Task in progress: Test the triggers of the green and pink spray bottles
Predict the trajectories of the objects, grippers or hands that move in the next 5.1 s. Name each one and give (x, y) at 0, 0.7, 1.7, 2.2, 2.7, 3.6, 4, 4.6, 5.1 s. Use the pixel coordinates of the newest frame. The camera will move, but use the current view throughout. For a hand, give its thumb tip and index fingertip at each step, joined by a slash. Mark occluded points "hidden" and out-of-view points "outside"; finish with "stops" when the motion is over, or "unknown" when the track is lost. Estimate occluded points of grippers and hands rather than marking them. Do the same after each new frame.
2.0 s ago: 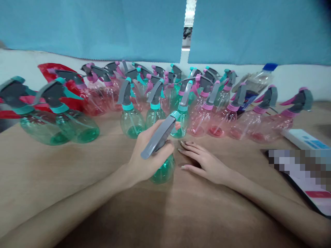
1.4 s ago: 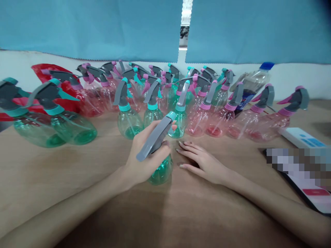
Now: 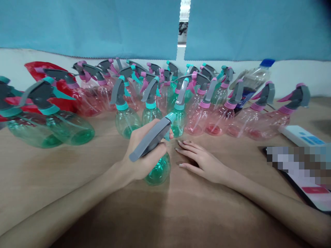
left hand: (166, 149)/(172, 140) (166, 149)/(181, 131) (169, 148)/(182, 125) (168, 147)/(181, 121) (165, 146)/(175, 137) (168, 144)/(181, 121) (169, 146)/(182, 125) (168, 143)/(177, 126) (169, 152)/(182, 120)

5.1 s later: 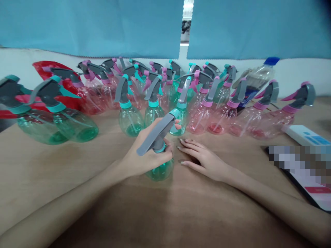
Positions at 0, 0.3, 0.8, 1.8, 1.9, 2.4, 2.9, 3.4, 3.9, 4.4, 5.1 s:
green spray bottle with grey and teal trigger: (160, 152) (160, 152) (160, 152) (161, 151) (161, 151) (161, 151) (161, 151) (161, 152) (162, 150) (161, 153) (153, 152)
left hand: (171, 149)/(184, 117) (172, 149)/(186, 117) (170, 149)/(180, 135) (171, 146)/(181, 118) (171, 146)/(182, 118) (171, 145)/(184, 121) (169, 144)/(176, 131) (170, 144)/(173, 134) (171, 141)/(178, 121) (175, 148)/(171, 129) (163, 172)/(151, 143)

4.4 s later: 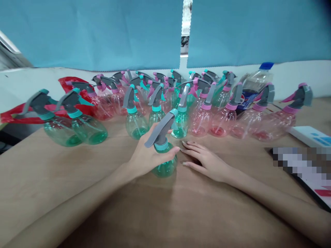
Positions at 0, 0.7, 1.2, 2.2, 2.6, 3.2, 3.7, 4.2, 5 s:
green spray bottle with grey and teal trigger: (163, 152) (156, 151) (108, 159) (110, 125) (110, 123) (110, 123) (110, 120) stops
green spray bottle with grey and teal trigger: (134, 117) (134, 117) (134, 117) (136, 119) (137, 119) (135, 120) (133, 129) (150, 163) (162, 154)
left hand: (176, 147)/(172, 130) (165, 170)/(155, 144) (115, 172)/(104, 150) (115, 135)/(105, 122) (114, 133)/(106, 122) (113, 133)/(104, 122) (111, 148)/(105, 133) (159, 150)/(150, 123) (170, 139)/(174, 126)
right hand: (186, 165)/(180, 150) (186, 166)/(180, 151) (184, 163)/(180, 154) (124, 128)/(140, 113) (127, 128)/(139, 114) (128, 129)/(136, 115) (126, 142)/(136, 124) (146, 182)/(151, 155) (186, 172)/(183, 151)

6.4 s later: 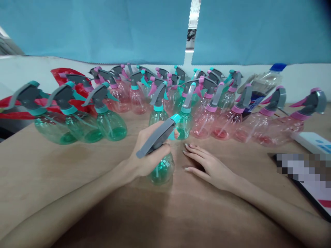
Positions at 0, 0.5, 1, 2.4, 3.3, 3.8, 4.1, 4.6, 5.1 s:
left hand: (168, 145)/(177, 137) (169, 143)/(179, 126) (170, 143)/(179, 125) (170, 149)/(186, 133) (173, 146)/(186, 122) (173, 147)/(184, 122) (173, 144)/(184, 125) (172, 144)/(183, 132) (171, 146)/(177, 141)

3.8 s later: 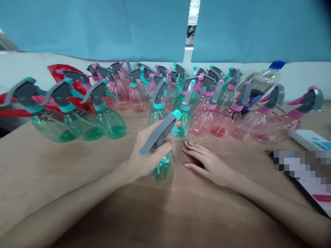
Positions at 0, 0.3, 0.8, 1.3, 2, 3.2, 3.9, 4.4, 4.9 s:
left hand: (172, 144)/(184, 120) (172, 142)/(183, 122) (171, 141)/(182, 129) (170, 143)/(177, 139) (173, 145)/(187, 121) (169, 143)/(185, 125) (167, 141)/(176, 135) (170, 145)/(182, 133) (168, 140)/(178, 130)

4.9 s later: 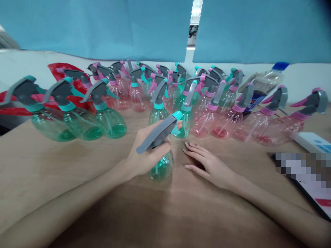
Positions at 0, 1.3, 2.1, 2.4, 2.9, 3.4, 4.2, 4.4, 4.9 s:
green spray bottle with grey and teal trigger: (160, 156) (160, 156) (160, 156) (161, 156) (161, 156) (161, 155) (146, 165) (129, 172) (124, 141)
left hand: (169, 141)/(179, 131) (169, 142)/(178, 135) (168, 143)/(182, 129) (170, 142)/(181, 127) (171, 140)/(181, 124) (170, 141)/(177, 135) (160, 154)/(159, 133) (143, 166)/(143, 136) (117, 165)/(111, 143)
right hand: (188, 168)/(182, 151) (188, 168)/(183, 152) (188, 168)/(183, 152) (188, 168)/(183, 151) (188, 168)/(182, 151) (185, 168)/(181, 152) (143, 192)/(151, 155) (126, 197)/(135, 162) (117, 158)/(131, 138)

